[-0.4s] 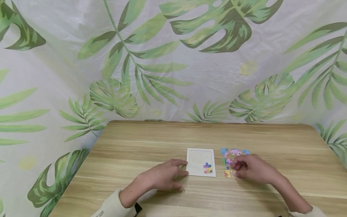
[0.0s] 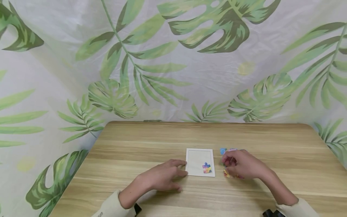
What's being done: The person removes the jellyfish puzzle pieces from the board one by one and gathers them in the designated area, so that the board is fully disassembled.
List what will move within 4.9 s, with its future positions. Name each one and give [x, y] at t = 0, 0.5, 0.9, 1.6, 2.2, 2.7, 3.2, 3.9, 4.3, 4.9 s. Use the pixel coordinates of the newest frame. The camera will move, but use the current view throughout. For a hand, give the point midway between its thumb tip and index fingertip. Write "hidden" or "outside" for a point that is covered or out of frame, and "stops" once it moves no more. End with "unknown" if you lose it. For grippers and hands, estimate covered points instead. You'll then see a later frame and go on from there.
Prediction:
blue, purple and yellow corner puzzle piece: [207, 168] [207, 168] [207, 168] [207, 168] [207, 167] [209, 168] [208, 169] [219, 169] [232, 168] [250, 173]
right hand: [217, 167] [207, 164] [201, 162] [199, 165] [199, 166] [201, 167] [200, 167] [211, 167] [224, 167] [240, 170]

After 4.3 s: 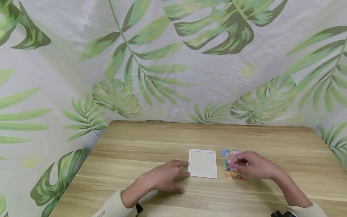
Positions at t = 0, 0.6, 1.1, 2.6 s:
blue, purple and yellow corner puzzle piece: [234, 169] [252, 175] [254, 177] [254, 177]
right hand: [226, 168] [242, 172] [244, 173] [246, 174]

